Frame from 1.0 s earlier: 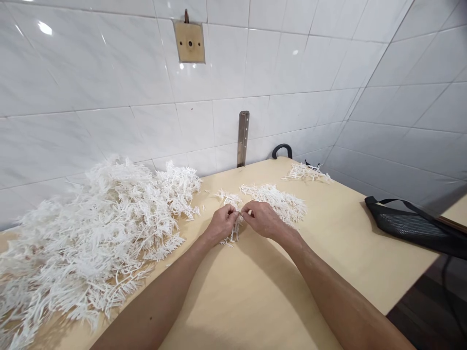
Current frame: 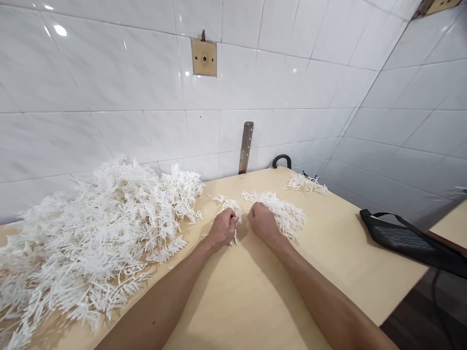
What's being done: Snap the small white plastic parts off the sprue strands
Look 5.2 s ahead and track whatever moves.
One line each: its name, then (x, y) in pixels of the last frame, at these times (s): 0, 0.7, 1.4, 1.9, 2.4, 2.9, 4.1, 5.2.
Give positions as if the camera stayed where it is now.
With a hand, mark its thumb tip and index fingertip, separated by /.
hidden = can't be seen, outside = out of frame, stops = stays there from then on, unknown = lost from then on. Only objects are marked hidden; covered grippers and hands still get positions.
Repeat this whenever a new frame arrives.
white plastic branched sprue strand: (233, 220) (235, 225) (233, 224) (234, 224) (234, 225) (234, 224) (234, 228) (236, 229)
right hand: (254, 213)/(251, 216) (245, 216)/(241, 217) (242, 219)/(238, 220) (241, 219)/(239, 224) (242, 222)/(240, 226) (240, 221)/(244, 228) (242, 220)/(241, 224) (245, 222)/(243, 228)

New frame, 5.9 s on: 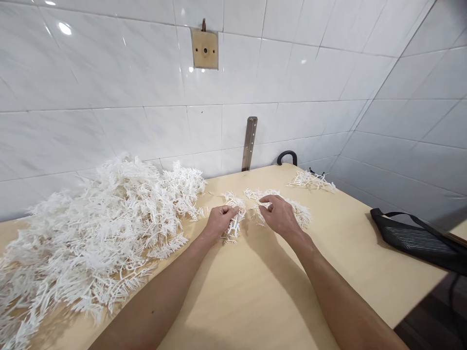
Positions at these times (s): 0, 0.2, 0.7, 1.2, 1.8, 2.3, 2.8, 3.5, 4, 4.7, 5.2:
left hand: (241, 207)/(235, 219) (240, 205)/(236, 215) (242, 206)/(236, 217) (243, 209)/(239, 215) (242, 212)/(240, 218) (242, 208)/(241, 212) (244, 214)/(237, 211) (241, 209)/(240, 211) (239, 211)/(240, 218) (245, 215)/(246, 218) (244, 214)/(243, 220)
right hand: (263, 207)/(260, 203) (246, 214)/(243, 212) (246, 212)/(244, 214) (245, 213)/(242, 214) (269, 205)/(267, 208) (244, 213)/(244, 216) (245, 212)/(247, 213) (247, 214)/(245, 209) (247, 207)/(246, 210) (250, 214)/(249, 212) (249, 210)/(249, 210)

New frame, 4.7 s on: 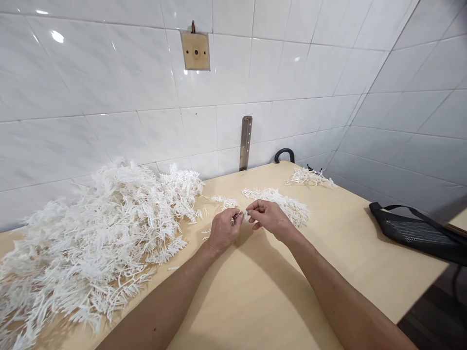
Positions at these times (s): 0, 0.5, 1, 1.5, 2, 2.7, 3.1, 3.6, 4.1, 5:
left hand: (243, 215)/(245, 219) (242, 215)/(242, 220) (242, 218)/(241, 225) (242, 217)/(244, 223) (241, 216)/(238, 225) (242, 219)/(239, 227) (240, 216)/(239, 225) (240, 219)/(239, 226) (241, 217)/(242, 223) (241, 216)/(237, 225)
right hand: (248, 214)/(247, 212) (247, 211)/(247, 210) (248, 214)/(246, 212) (254, 206)/(253, 213) (246, 216)/(242, 219) (259, 207)/(254, 211) (245, 213)/(245, 218) (248, 217)/(245, 220) (254, 207)/(253, 209) (247, 217)/(245, 222)

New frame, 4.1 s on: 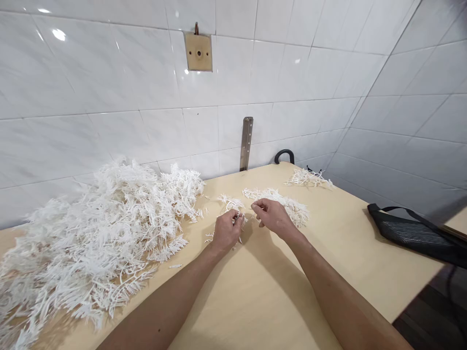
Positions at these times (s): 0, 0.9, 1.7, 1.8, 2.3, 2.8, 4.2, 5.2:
left hand: (242, 217)/(242, 222) (241, 215)/(238, 225) (237, 214)/(234, 222) (237, 213)/(234, 222) (239, 213)/(236, 224) (239, 217)/(239, 225) (240, 217)/(243, 220) (243, 226)/(246, 226)
right hand: (254, 207)/(253, 209) (248, 216)/(245, 221) (261, 204)/(262, 205) (254, 206)/(254, 211) (244, 219)/(243, 223) (247, 219)/(244, 224) (242, 221)/(243, 225) (248, 213)/(253, 224)

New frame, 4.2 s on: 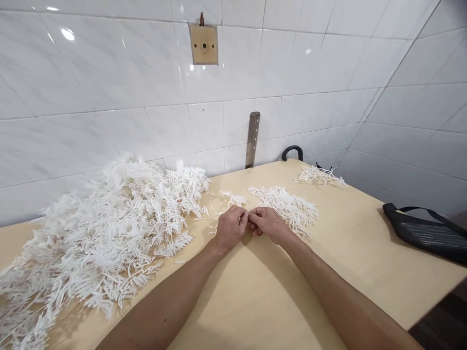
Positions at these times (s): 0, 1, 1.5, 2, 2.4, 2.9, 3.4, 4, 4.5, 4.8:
white plastic branched sprue strand: (242, 220) (244, 218) (242, 232) (239, 229) (239, 229) (240, 227) (240, 231) (240, 229) (232, 232) (228, 232)
left hand: (246, 215)/(248, 218) (249, 224)/(252, 224) (243, 222)/(255, 221) (220, 208)/(216, 213) (237, 210)/(230, 221) (237, 208)/(235, 210) (236, 214)/(239, 211) (236, 210)/(236, 208) (239, 203)/(240, 214) (243, 207)/(239, 216)
right hand: (248, 218)/(249, 222) (254, 210)/(259, 222) (262, 212)/(263, 219) (254, 218)/(256, 223) (248, 226)/(252, 231) (246, 211)/(246, 213) (250, 209)/(248, 208) (249, 204)/(244, 210) (248, 206)/(247, 213) (247, 206)/(249, 215)

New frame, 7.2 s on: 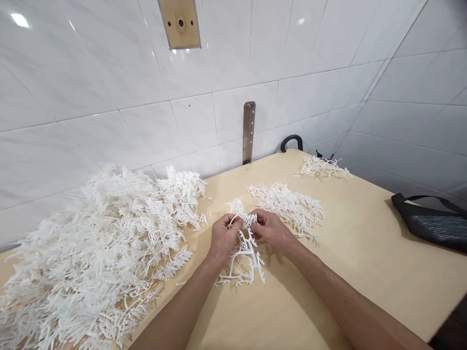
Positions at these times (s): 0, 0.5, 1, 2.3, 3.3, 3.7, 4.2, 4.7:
white plastic branched sprue strand: (245, 247) (252, 251) (247, 246) (255, 252) (248, 246) stops
right hand: (250, 227)/(249, 225) (250, 230)/(253, 230) (244, 225)/(244, 222) (250, 208)/(259, 226) (244, 217)/(243, 217) (247, 215)/(247, 217) (246, 217)/(249, 225) (247, 217)/(247, 218)

